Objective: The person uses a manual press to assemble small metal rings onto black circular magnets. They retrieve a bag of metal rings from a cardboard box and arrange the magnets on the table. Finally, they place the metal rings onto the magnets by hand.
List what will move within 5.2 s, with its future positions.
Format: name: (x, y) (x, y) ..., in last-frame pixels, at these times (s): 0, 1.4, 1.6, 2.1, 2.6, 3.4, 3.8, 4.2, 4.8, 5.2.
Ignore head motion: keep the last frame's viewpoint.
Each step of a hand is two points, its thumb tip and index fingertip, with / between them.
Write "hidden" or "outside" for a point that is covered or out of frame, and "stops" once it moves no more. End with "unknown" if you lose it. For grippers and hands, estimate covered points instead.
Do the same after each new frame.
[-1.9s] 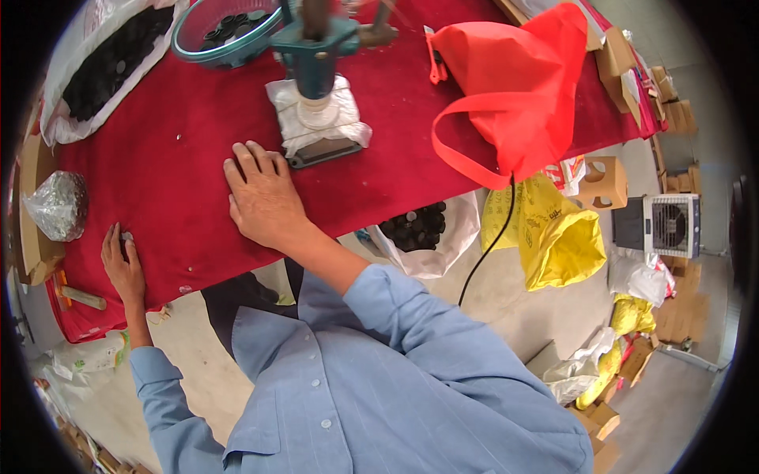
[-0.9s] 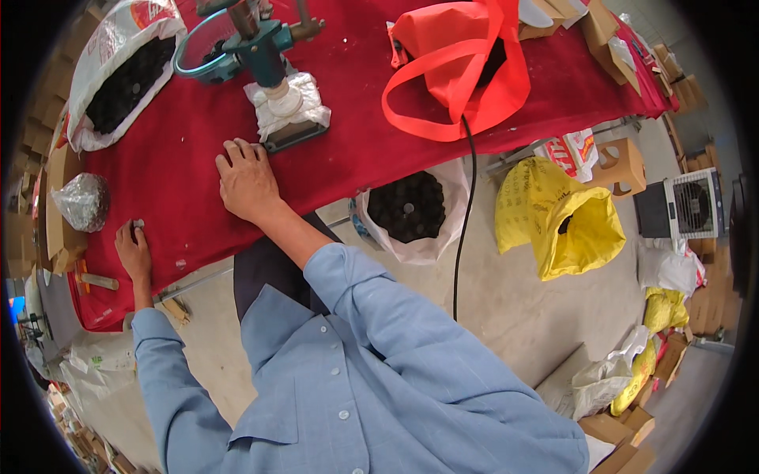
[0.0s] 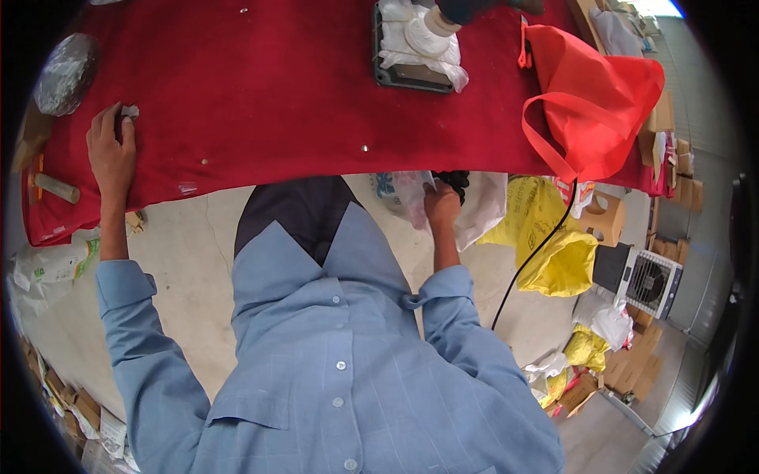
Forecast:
batch of black round magnets: hidden hidden hidden outside outside (204, 25) (199, 35) (199, 35) (205, 48) (204, 44)
small handful of black round magnets: hidden hidden hidden hidden hidden outside outside outside (226, 12) hidden
small white bag of black discs: (457, 204) (473, 193) stops
left hand: (123, 119)/(118, 101) (135, 112)/(123, 93) (138, 20)/(135, 10) unknown
right hand: (420, 184)/(429, 182) (316, 209)/(307, 189) outside outside outside (215, 31)/outside outside outside (225, 15)/outside (162, 83)/(160, 45)

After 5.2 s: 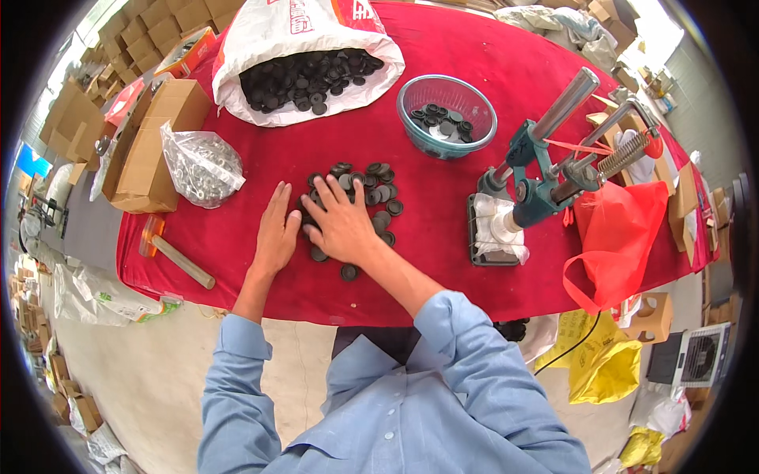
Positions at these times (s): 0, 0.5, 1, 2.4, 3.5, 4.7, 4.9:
batch of black round magnets: (352, 213) (371, 219) (362, 223) (349, 225) stops
left hand: (296, 214)/(289, 186) (360, 227)/(356, 192) (328, 219)/(339, 183) (361, 156)/(364, 141) (346, 186)/(343, 180) (354, 220)/(347, 212) (356, 218)/(351, 213)
right hand: (310, 229)/(309, 195) (377, 238)/(380, 202) (353, 239)/(354, 203) (371, 172)/(370, 155) (395, 193)/(394, 178) (383, 236)/(380, 220) (402, 218)/(397, 207)

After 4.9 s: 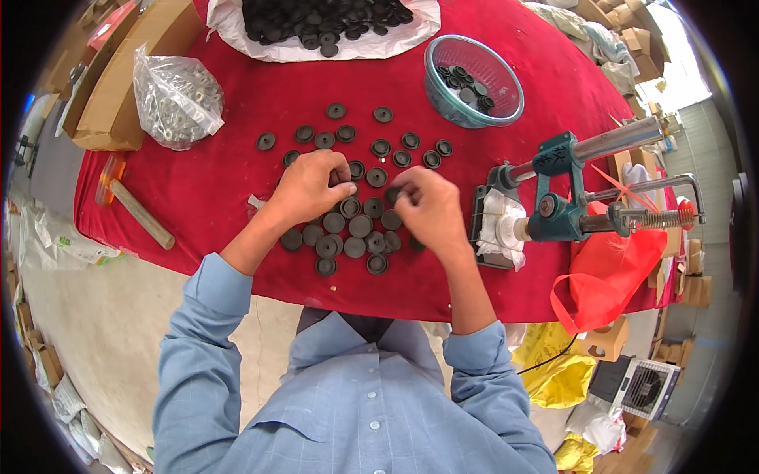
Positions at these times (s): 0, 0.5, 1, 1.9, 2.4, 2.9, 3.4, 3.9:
left hand: (348, 186)/(344, 178) (254, 174)/(251, 168) (312, 218)/(315, 195) (258, 210)/(252, 208) (289, 214)/(285, 200) (297, 249)/(295, 225) (271, 256)/(260, 246) (291, 245)/(290, 228)
right hand: (402, 196)/(399, 182) (421, 186)/(422, 174) (352, 216)/(357, 195) (334, 235)/(334, 219) (361, 204)/(356, 193) (362, 237)/(360, 220) (379, 220)/(380, 204) (366, 240)/(369, 215)

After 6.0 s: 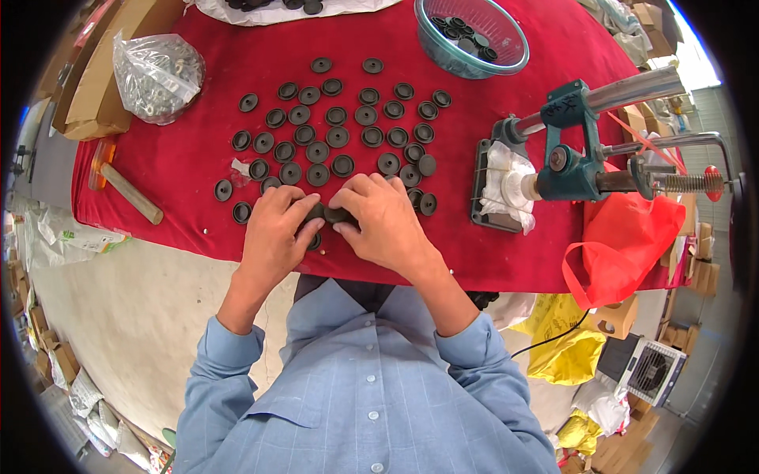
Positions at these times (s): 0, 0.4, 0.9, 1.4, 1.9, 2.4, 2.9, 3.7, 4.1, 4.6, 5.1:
left hand: (315, 224)/(314, 198) (316, 222)/(315, 194) (314, 210)/(313, 191) (307, 196)/(308, 186) (263, 194)/(264, 188) (239, 222)/(239, 214) (263, 243)/(249, 220) (294, 256)/(223, 187) (308, 244)/(236, 176) (310, 228)/(245, 160) (304, 151)/(271, 91)
right hand: (341, 223)/(339, 206) (344, 203)/(346, 187) (412, 182)/(414, 166) (386, 201)/(383, 181) (421, 168)/(430, 153) (443, 195)/(448, 173) (432, 235)/(432, 211) (382, 253)/(415, 197) (359, 243)/(399, 183) (378, 196)/(422, 140) (373, 118)/(398, 77)

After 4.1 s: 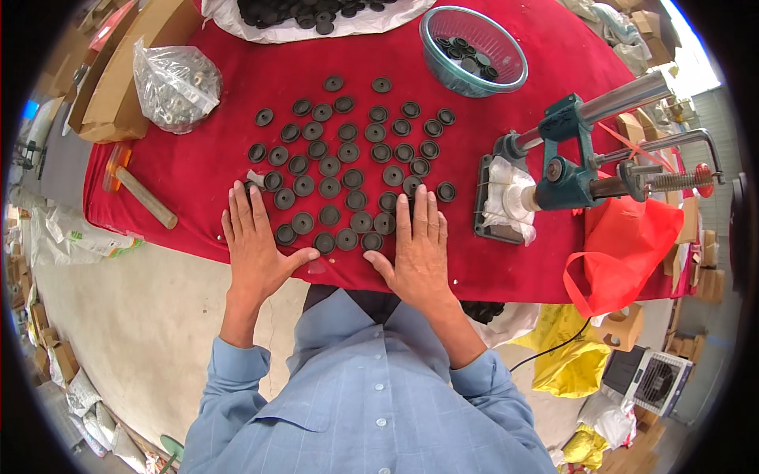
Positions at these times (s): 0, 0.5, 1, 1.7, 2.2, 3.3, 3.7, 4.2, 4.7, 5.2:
batch of black round magnets: (351, 166) (347, 163) (347, 166) (351, 166) (348, 160) (333, 169) stops
left hand: (318, 254)/(251, 187) (321, 239)/(260, 171) (316, 166)/(286, 106) (309, 178)/(283, 108) (346, 239)/(300, 168) (306, 349)/(310, 351) (287, 316)/(290, 318) (276, 300)/(270, 301) (163, 97)/(169, 94) (178, 88)/(185, 81)
right hand: (368, 254)/(406, 197) (386, 209)/(428, 157) (382, 135)/(406, 97) (412, 182)/(448, 124) (365, 232)/(413, 165) (433, 317)/(430, 319) (426, 326)/(427, 331) (423, 324)/(428, 321) (282, 209)/(290, 196) (177, 80)/(193, 66)

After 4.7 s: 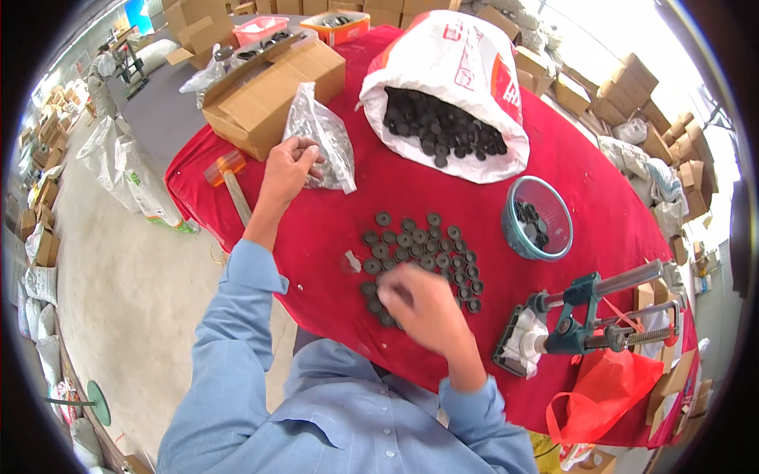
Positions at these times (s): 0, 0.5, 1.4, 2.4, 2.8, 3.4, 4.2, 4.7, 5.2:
left hand: (312, 151)/(314, 150) (318, 146)/(325, 144) (326, 144)/(327, 146) (322, 129)/(325, 139) (323, 132)/(325, 140) (322, 135)/(323, 140) (323, 135)/(322, 141) (339, 139)/(324, 142) (330, 143)/(327, 147)
right hand: (381, 296)/(388, 289) (322, 142)/(337, 137) (323, 141)/(331, 143) (322, 142)/(330, 143) (327, 141)/(331, 142) (324, 133)/(330, 140) (328, 129)/(331, 140) (328, 127)/(331, 140) (327, 134)/(333, 145)

